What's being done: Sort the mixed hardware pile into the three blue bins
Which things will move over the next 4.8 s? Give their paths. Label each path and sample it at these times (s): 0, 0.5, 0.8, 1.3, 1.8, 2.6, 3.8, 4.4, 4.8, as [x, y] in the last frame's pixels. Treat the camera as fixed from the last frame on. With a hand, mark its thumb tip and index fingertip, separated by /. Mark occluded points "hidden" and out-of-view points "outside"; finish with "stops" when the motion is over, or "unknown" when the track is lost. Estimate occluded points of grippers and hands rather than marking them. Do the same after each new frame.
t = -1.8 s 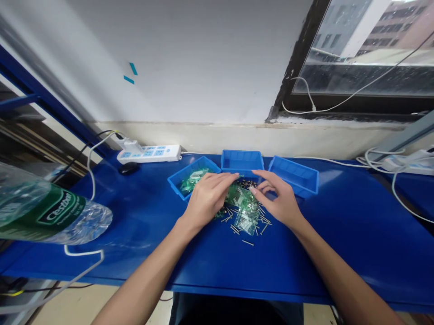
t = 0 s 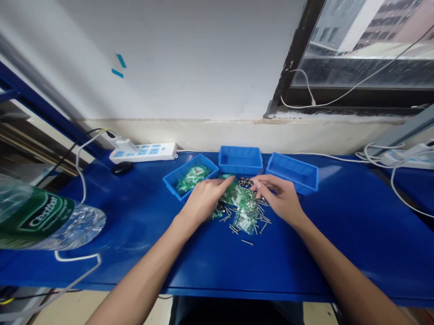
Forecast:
small green plastic bag: [228, 181] [241, 180] [245, 189] [203, 167] [197, 171] [197, 171] hidden hidden hidden
small green plastic bag: [216, 215] [216, 215] [216, 215] [216, 215] [206, 225] [218, 204] [228, 188] [205, 168] [195, 173]
small green plastic bag: hidden hidden hidden hidden hidden hidden hidden [213, 197] [223, 196]
left hand: [215, 192]/[234, 178] [231, 183]/[238, 177] [236, 189]/[245, 183] [211, 176]/[208, 176] [204, 212]/[237, 197] [207, 208]/[229, 195] [225, 182]/[229, 179] [213, 180]/[217, 176] [206, 205]/[230, 194]
right hand: [257, 184]/[251, 183] [250, 192]/[250, 171] [248, 193]/[247, 189] [254, 185]/[250, 180] [256, 184]/[251, 179] [255, 184]/[251, 180] [251, 192]/[248, 191] [254, 188]/[251, 189] [253, 189]/[250, 190]

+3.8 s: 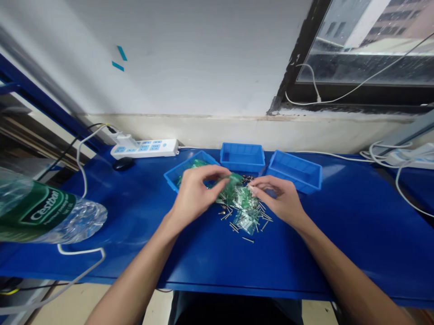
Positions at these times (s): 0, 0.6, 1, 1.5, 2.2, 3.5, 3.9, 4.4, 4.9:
small green plastic bag: [230, 185] [206, 164] [196, 169] [196, 169] [196, 169] hidden hidden hidden hidden
small green plastic bag: hidden [214, 193] [224, 193] [224, 191] [250, 183] [196, 167] stops
left hand: [227, 179]/[231, 176] [215, 177]/[219, 173] [207, 202]/[231, 191] [206, 192]/[226, 182] [247, 191]/[245, 173] [223, 192]/[237, 180] [220, 199]/[237, 185] [218, 193]/[234, 179] [241, 187]/[242, 182]
right hand: [253, 190]/[250, 189] [256, 186]/[252, 187] [255, 186]/[251, 188] [255, 186]/[252, 189] [250, 196]/[249, 199] [255, 186]/[249, 180] [256, 186]/[249, 179] [253, 187]/[248, 180] [248, 195]/[246, 182]

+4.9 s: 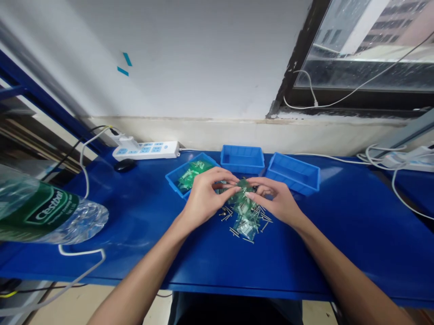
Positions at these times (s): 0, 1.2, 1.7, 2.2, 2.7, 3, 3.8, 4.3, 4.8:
small green plastic bag: [241, 192] [204, 163] [197, 168] [197, 168] [197, 168] [197, 168] hidden hidden hidden
small green plastic bag: hidden [249, 197] [247, 193] [244, 190] [249, 195] [247, 191] [199, 167] [190, 174] [190, 174]
small green plastic bag: hidden hidden hidden hidden hidden hidden [225, 193] [230, 195] [235, 186]
left hand: [241, 188]/[242, 183] [213, 177]/[211, 168] [233, 191]/[236, 185] [233, 192]/[237, 187] [243, 192]/[247, 173] [243, 191]/[247, 185] [194, 170]/[194, 174] [228, 202]/[238, 188] [240, 188]/[240, 177]
right hand: [248, 196]/[245, 183] [243, 206]/[240, 192] [245, 202]/[245, 183] [248, 198]/[248, 195] [258, 193]/[255, 188] [257, 192]/[256, 180] [254, 185]/[253, 183] [256, 183]/[253, 183] [246, 198]/[243, 185]

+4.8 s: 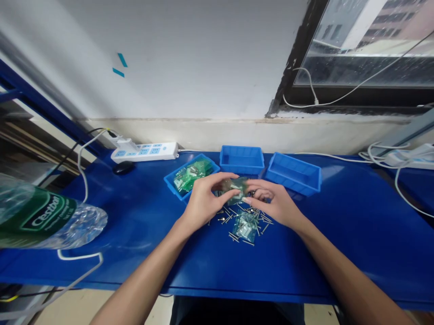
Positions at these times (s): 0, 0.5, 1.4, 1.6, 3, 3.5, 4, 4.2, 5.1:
small green plastic bag: [234, 188] [206, 168] [200, 166] [195, 167] [195, 167] hidden hidden hidden hidden
small green plastic bag: hidden [221, 189] [221, 189] hidden [227, 175] [204, 164] [200, 167] [198, 168] hidden
small green plastic bag: [245, 227] [245, 227] [245, 227] [245, 227] [245, 227] [245, 227] [245, 227] [245, 224] [217, 169]
left hand: [240, 190]/[239, 178] [205, 169]/[210, 168] [213, 176]/[218, 169] [224, 188]/[233, 180] [220, 177]/[228, 176] [214, 175]/[215, 164] [220, 178]/[223, 175] [234, 195]/[238, 192] [217, 175]/[222, 170]
right hand: [246, 200]/[243, 187] [249, 194]/[246, 188] [250, 193]/[246, 189] [249, 192]/[246, 188] [249, 193]/[247, 187] [252, 188]/[249, 183] [246, 217]/[241, 200] [247, 236]/[240, 208] [252, 191]/[253, 181]

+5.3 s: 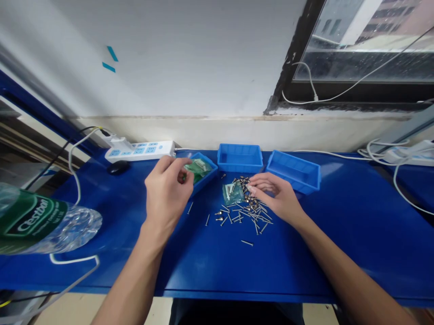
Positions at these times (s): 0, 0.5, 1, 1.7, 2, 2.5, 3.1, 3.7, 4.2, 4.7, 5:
small green plastic bag: [233, 193] [233, 193] [238, 194] [200, 168] [191, 169] stops
pile of loose screws and brass fasteners: [248, 208] [248, 208] [248, 208] [248, 208] [248, 208] [248, 208] [249, 207] [252, 202] [249, 196] stops
left hand: [186, 171]/[194, 164] [197, 172]/[194, 171] [240, 200]/[242, 185] [205, 176]/[207, 156] [182, 174]/[181, 167] [203, 173]/[203, 169] [234, 193]/[237, 182] [246, 211]/[248, 185] [225, 220]/[237, 195] [238, 217]/[246, 192] [245, 199]/[251, 182]
right hand: [251, 189]/[250, 182] [247, 204]/[231, 192] [250, 193]/[243, 189] [248, 193]/[246, 189] [248, 194]/[245, 191] [248, 193]/[245, 192] [252, 197]/[250, 190] [246, 225]/[251, 200] [244, 215]/[253, 196] stops

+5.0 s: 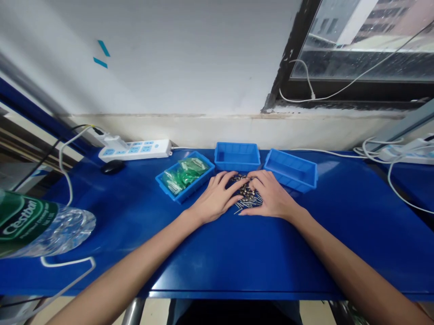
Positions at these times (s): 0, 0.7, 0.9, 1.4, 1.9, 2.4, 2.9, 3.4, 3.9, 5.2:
small brass fastener: hidden hidden hidden hidden hidden hidden [224, 205] [231, 196] [268, 167] [272, 166]
left hand: [242, 198]/[248, 181] [222, 188]/[232, 188] [216, 192]/[226, 188] [217, 201]/[221, 202] [236, 192]/[235, 188] [235, 202]/[233, 197] [220, 206]/[223, 206] [231, 195]/[224, 192] [229, 216]/[224, 189] [233, 202]/[228, 193]
right hand: [242, 214]/[250, 193] [246, 185]/[263, 191] [246, 177]/[262, 189] [254, 182]/[264, 191] [245, 194]/[245, 184] [252, 183]/[251, 180] [260, 175]/[256, 172] [237, 201]/[233, 199] [269, 170]/[266, 167] [247, 197]/[245, 197]

